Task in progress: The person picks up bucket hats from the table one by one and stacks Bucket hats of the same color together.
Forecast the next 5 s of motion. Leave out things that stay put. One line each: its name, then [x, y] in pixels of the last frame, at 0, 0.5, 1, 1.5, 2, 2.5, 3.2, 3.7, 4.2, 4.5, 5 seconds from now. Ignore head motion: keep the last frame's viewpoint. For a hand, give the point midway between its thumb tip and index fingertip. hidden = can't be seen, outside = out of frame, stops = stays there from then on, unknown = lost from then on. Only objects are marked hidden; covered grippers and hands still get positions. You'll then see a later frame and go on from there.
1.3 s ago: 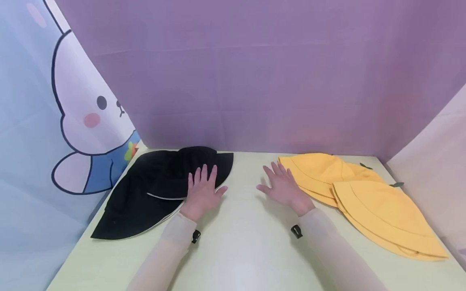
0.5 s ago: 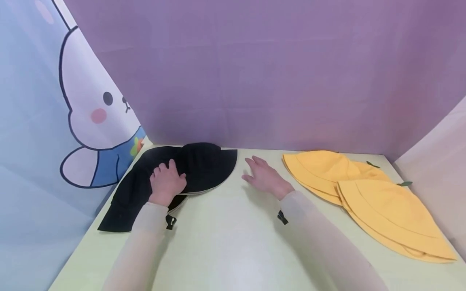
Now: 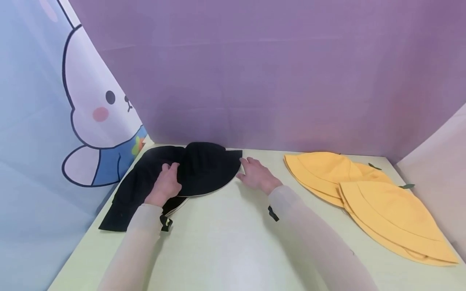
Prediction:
black bucket hat: [205, 168] [210, 174] [218, 177] [234, 181] [248, 187] [263, 194] [268, 208] stops
left hand: [176, 173] [181, 174] [181, 174] [194, 177] [208, 181] [221, 190] [227, 204] [240, 213] [238, 206] [225, 186] [201, 166]
right hand: [238, 166] [241, 169] [251, 172] [268, 175] [285, 184] [300, 195] [308, 214] [288, 217] stops

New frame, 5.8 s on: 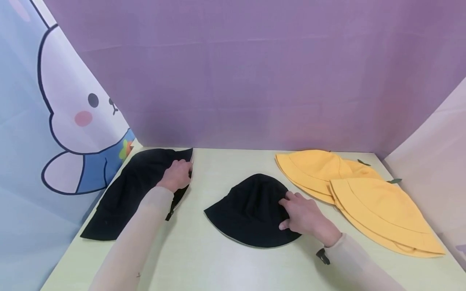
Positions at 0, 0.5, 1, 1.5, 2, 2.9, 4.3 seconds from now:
black bucket hat: [135, 194] [140, 192] [153, 194] [161, 192] [161, 192] [170, 195] [168, 193]
left hand: [188, 174] [192, 173] [211, 182] [217, 190] [216, 191] [139, 186] [125, 189]
right hand: [279, 216] [279, 217] [280, 216] [279, 216] [279, 217] [229, 187] [217, 185]

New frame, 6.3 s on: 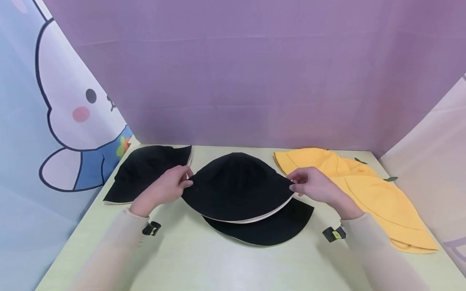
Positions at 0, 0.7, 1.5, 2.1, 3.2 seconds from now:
black bucket hat: [237, 187] [258, 197] [261, 205] stops
left hand: [190, 181] [211, 190] [217, 204] [218, 205] [177, 179]
right hand: [288, 184] [310, 196] [310, 208] [308, 204] [284, 211]

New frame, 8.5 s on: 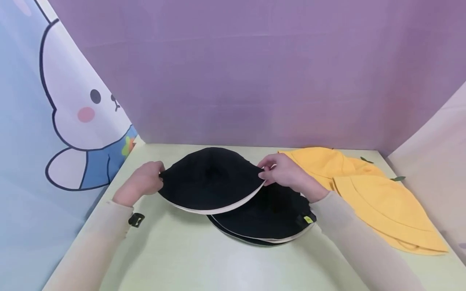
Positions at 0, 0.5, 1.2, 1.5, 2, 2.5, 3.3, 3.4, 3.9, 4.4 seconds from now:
black bucket hat: [256, 242] [256, 242] [256, 242] [256, 242] [256, 242] [256, 242] [255, 239] [202, 218] [188, 216] [174, 214]
black bucket hat: [267, 217] [267, 217] [267, 217] [267, 217] [267, 217] [267, 217] [275, 232] [275, 230] [263, 222] [251, 210]
black bucket hat: [212, 179] [240, 186] [267, 197] [265, 200] [265, 200] [265, 199] [255, 194] [249, 192] [236, 188] [218, 182]
left hand: [159, 178] [186, 181] [214, 195] [216, 203] [216, 203] [251, 219] [257, 220] [258, 220] [247, 214] [232, 204]
right hand: [257, 173] [289, 182] [320, 192] [314, 202] [312, 202] [292, 222] [280, 218] [277, 216] [262, 204] [300, 180]

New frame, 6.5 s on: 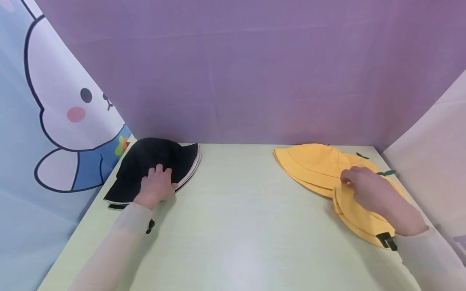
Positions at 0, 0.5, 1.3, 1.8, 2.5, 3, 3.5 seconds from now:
yellow bucket hat with green sprout: [373, 210] [343, 208] [284, 211] [268, 212] stops
left hand: [170, 178] [170, 179] [170, 179] [171, 179] [170, 179] [194, 187] [225, 207]
right hand: [347, 187] [313, 188] [252, 201] [231, 208] [279, 195] [304, 203] [299, 206]

